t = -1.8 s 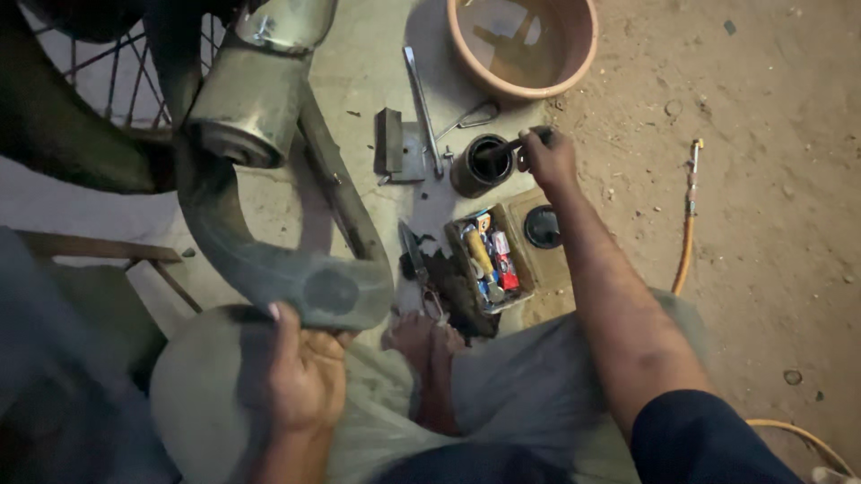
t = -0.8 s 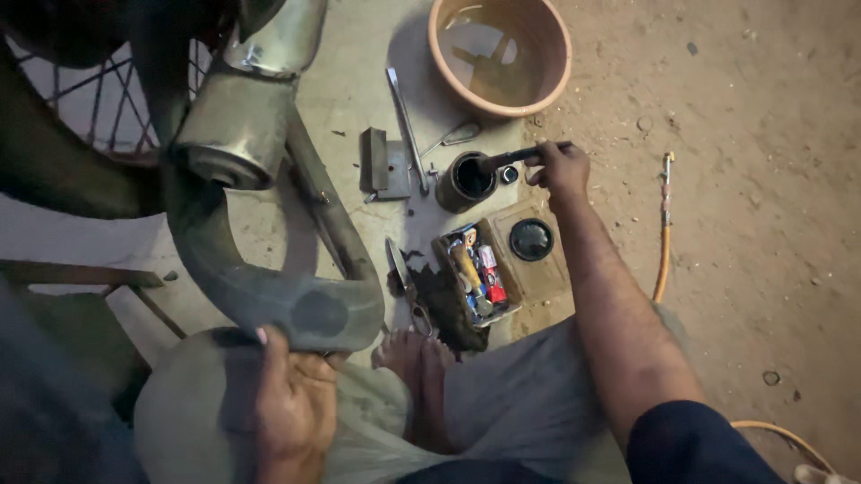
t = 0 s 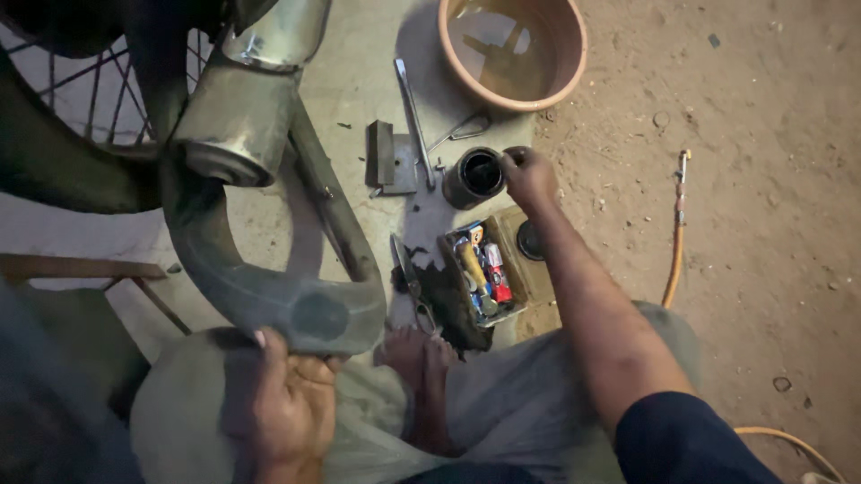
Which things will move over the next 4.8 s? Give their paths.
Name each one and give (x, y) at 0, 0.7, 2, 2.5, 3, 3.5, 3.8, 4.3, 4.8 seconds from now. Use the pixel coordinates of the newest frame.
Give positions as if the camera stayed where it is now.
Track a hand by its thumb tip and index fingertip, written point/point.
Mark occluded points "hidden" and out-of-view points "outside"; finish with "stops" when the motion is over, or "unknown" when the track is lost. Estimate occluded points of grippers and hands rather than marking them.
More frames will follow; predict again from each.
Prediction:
grey rubber inner tube: (253, 296) (258, 296) (257, 291) (262, 290) (274, 288) (270, 300) (275, 295) (268, 304) (265, 303)
flat metal spatula tool: (503, 161) (526, 149) (567, 145) (560, 156) (534, 178) (422, 304) (415, 320) (396, 381) (401, 405)
left hand: (255, 331)/(296, 298) (257, 332)/(302, 308) (261, 327)/(308, 293) (267, 325)/(308, 288) (290, 318)/(319, 299) (288, 327)/(333, 295) (294, 326)/(336, 302) stops
right hand: (502, 154)/(505, 154) (548, 134)/(542, 143) (609, 138)/(591, 141) (606, 150)/(586, 149) (612, 174)/(586, 164) (459, 305)/(442, 277) (401, 338)/(395, 308) (381, 394)/(367, 374) (388, 408)/(359, 397)

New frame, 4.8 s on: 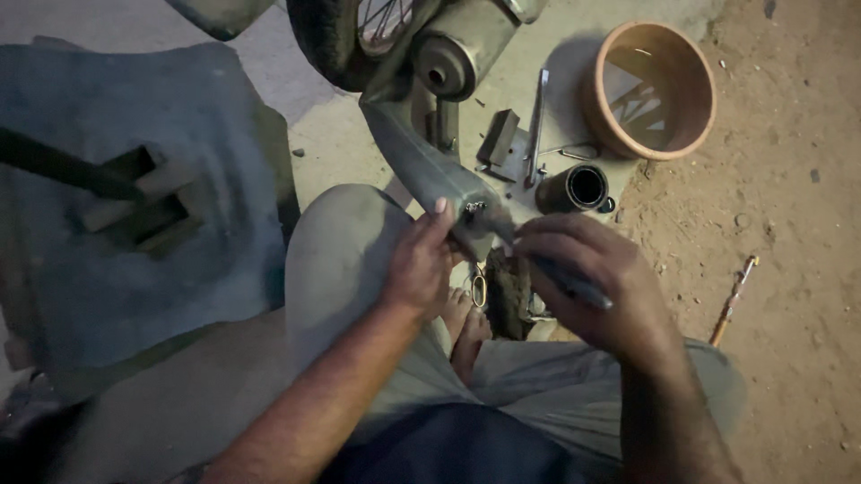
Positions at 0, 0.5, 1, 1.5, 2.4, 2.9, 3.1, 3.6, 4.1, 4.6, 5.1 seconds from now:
flat metal spatula tool: (543, 262) (527, 256) (538, 266) (547, 249) (570, 241) (553, 251) (541, 247) (555, 232) (556, 217) (566, 209) (539, 244)
left hand: (439, 204)/(474, 204) (435, 205)/(473, 206) (436, 201)/(470, 208) (435, 204)/(464, 206) (432, 207)/(460, 208) (427, 206)/(453, 206) (431, 202)/(460, 202) (430, 207)/(462, 208) (435, 208)/(464, 213) (433, 207)/(465, 208) (430, 210)/(458, 213)
right hand: (524, 267)/(518, 241) (515, 264)/(514, 234) (528, 278)/(513, 253) (528, 262)/(530, 233) (540, 242)/(544, 224) (531, 251)/(537, 231) (519, 249)/(528, 232) (522, 234)/(526, 221) (528, 221)/(534, 206) (533, 209)/(539, 194) (513, 243)/(521, 229)

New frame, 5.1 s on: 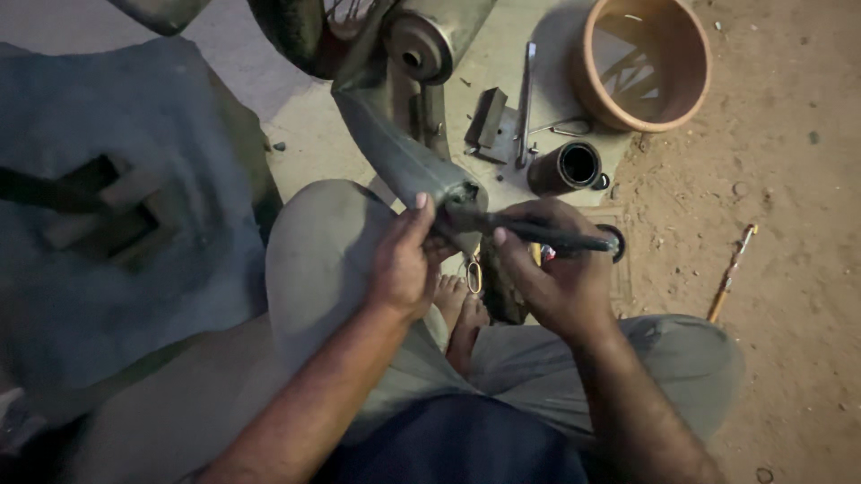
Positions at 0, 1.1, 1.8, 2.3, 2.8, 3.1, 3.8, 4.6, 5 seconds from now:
flat metal spatula tool: (531, 231) (526, 252) (539, 234) (527, 233) (531, 243) (537, 250) (535, 235) (538, 231) (536, 248)
right hand: (505, 232)/(512, 217) (498, 257)/(502, 239) (498, 230)/(507, 214) (497, 233)/(502, 211) (504, 241)/(507, 219) (500, 246)/(502, 227) (499, 233)/(503, 212) (502, 229)/(508, 211) (507, 250)/(511, 228)

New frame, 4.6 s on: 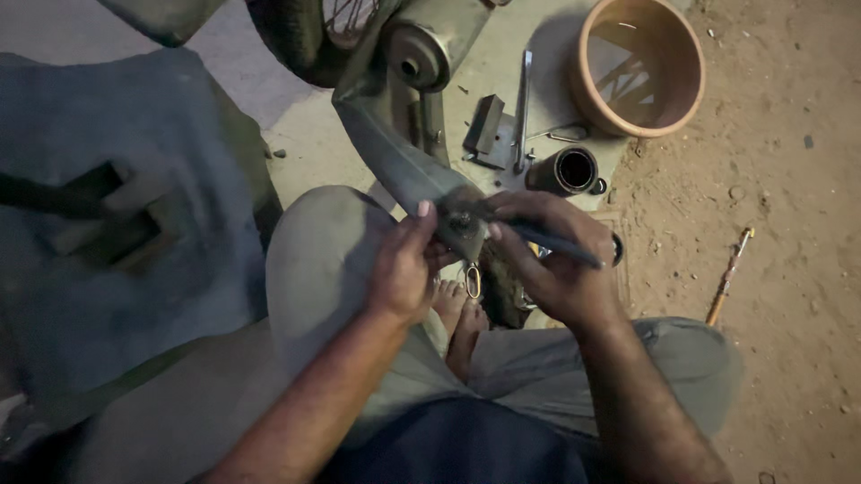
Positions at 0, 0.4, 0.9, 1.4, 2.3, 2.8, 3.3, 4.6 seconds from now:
flat metal spatula tool: (535, 234) (534, 251) (547, 249) (528, 260) (565, 209) (552, 193) (558, 201) (540, 243)
right hand: (500, 232)/(506, 214) (505, 254)/(509, 232) (508, 250)/(508, 226) (504, 265)/(506, 244) (539, 195)/(535, 186) (523, 181)/(518, 176) (534, 191)/(524, 183) (513, 244)/(517, 224)

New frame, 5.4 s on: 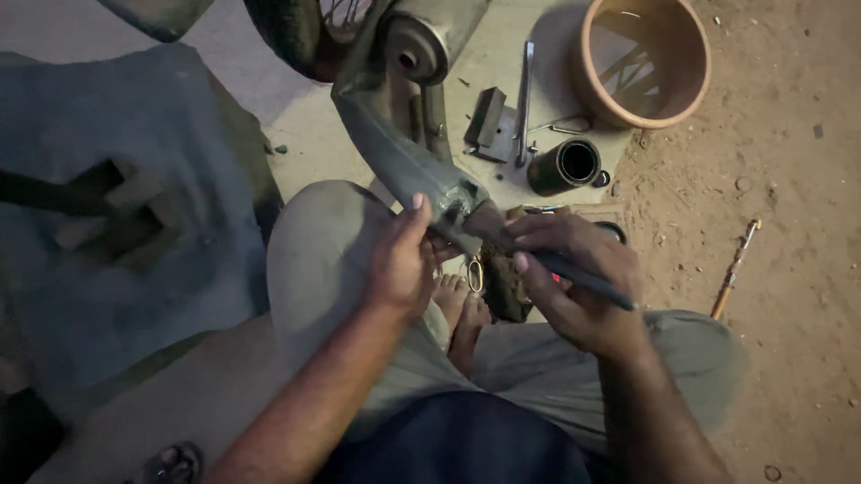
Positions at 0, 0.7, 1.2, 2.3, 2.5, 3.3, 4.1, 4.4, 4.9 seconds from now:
grey rubber inner tube: (405, 165) (398, 168) (400, 166) (405, 166) (405, 167) (399, 176) (397, 162) (390, 167) (386, 167)
flat metal spatula tool: (552, 261) (639, 218) (609, 213) (508, 256) (529, 278) (704, 227) (561, 216) (516, 161) (507, 133)
left hand: (417, 198)/(451, 197) (405, 199)/(430, 192) (409, 198)/(435, 194) (419, 200)/(456, 205) (420, 198)/(454, 205) (408, 210)/(435, 208) (398, 197)/(429, 196) (388, 202)/(417, 201) (375, 201)/(407, 235)
right hand: (522, 259)/(526, 244) (666, 227)/(663, 189) (653, 226)/(631, 221) (500, 266)/(499, 247) (516, 276)/(511, 254) (688, 226)/(698, 218) (581, 213)/(568, 211) (531, 159)/(520, 153) (575, 200)/(574, 191)

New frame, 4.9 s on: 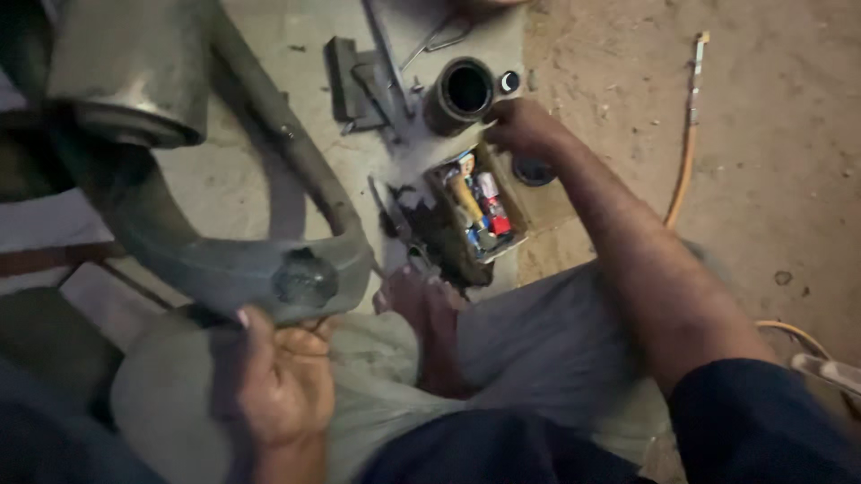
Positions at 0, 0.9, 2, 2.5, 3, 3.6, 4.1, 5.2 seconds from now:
grey rubber inner tube: (226, 273) (217, 276) (223, 270) (223, 277) (225, 274) (227, 279) (226, 262) (209, 369)
round tin lid: (533, 169) (519, 147) (455, 83) (467, 87) stops
left hand: (237, 317)/(293, 332) (214, 324)/(260, 267) (223, 353)/(281, 334) (226, 362)/(278, 333) (222, 358)/(272, 344) (227, 327)/(264, 271) (243, 295)/(284, 271) (181, 405)/(178, 382)
right hand: (487, 136)/(484, 122) (517, 171)/(514, 117) (426, 117)/(460, 42) unknown

